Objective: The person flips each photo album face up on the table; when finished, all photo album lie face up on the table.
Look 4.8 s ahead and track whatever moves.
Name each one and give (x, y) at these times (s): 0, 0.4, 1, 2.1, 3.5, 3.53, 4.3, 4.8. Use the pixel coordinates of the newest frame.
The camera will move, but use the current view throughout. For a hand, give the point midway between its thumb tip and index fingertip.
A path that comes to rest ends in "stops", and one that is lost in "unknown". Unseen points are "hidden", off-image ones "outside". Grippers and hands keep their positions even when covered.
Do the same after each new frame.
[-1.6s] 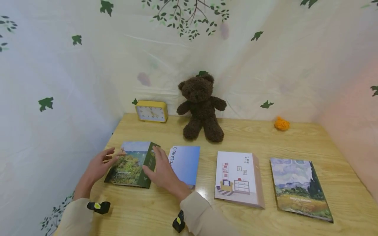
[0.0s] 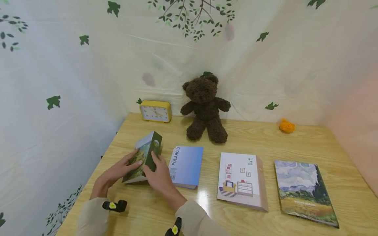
green photo album with coastal painting cover: (144, 157) (146, 156) (146, 153) (131, 153) (130, 161) (130, 160) (126, 161) (126, 161)
left hand: (140, 155) (144, 153) (141, 147) (125, 140) (117, 151) (117, 150) (132, 139) (164, 152)
right hand: (150, 156) (159, 154) (155, 148) (138, 158) (141, 165) (141, 165) (177, 141) (201, 150)

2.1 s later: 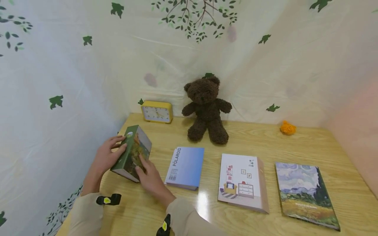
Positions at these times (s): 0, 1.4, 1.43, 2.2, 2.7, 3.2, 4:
green photo album with coastal painting cover: (132, 153) (131, 161) (132, 161) (128, 161) stops
blue Polaroid photo album: (185, 167) (185, 167) (185, 167) (185, 167) (185, 167) (185, 167) (197, 161)
left hand: (126, 140) (118, 151) (118, 151) (133, 139) (165, 152) (177, 158) (194, 156)
right hand: (139, 159) (142, 166) (143, 165) (178, 142) (202, 151) (202, 158) (206, 147)

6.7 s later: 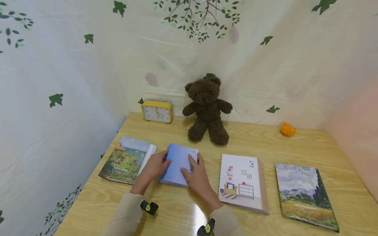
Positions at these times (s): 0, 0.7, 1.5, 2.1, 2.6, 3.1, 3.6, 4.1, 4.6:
white and pink photo album with room illustration: (243, 183) (243, 183) (242, 181) (246, 179) (253, 176) (250, 175) (239, 172) (227, 173) (231, 175)
left hand: (171, 154) (195, 158) (227, 176) (239, 180) (251, 174) (246, 162) (237, 160) (226, 160) (222, 163)
right hand: (187, 161) (230, 159) (259, 177) (262, 171) (267, 167) (260, 164) (248, 163) (234, 172) (239, 173)

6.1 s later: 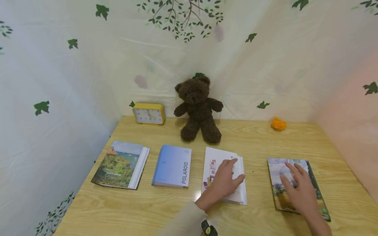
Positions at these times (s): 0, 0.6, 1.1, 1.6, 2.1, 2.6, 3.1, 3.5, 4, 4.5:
green photo album with wheat field painting cover: (297, 187) (297, 187) (294, 186) (295, 181) (297, 179) (293, 178) (279, 176) (271, 176) (283, 181) hidden
left hand: (241, 166) (274, 193) (278, 195) (280, 188) (289, 185) (289, 170) (280, 167) (271, 167) (273, 176) unknown
right hand: (283, 167) (310, 178) (314, 182) (317, 175) (319, 175) (304, 172) (289, 177) (283, 178) (291, 177) unknown

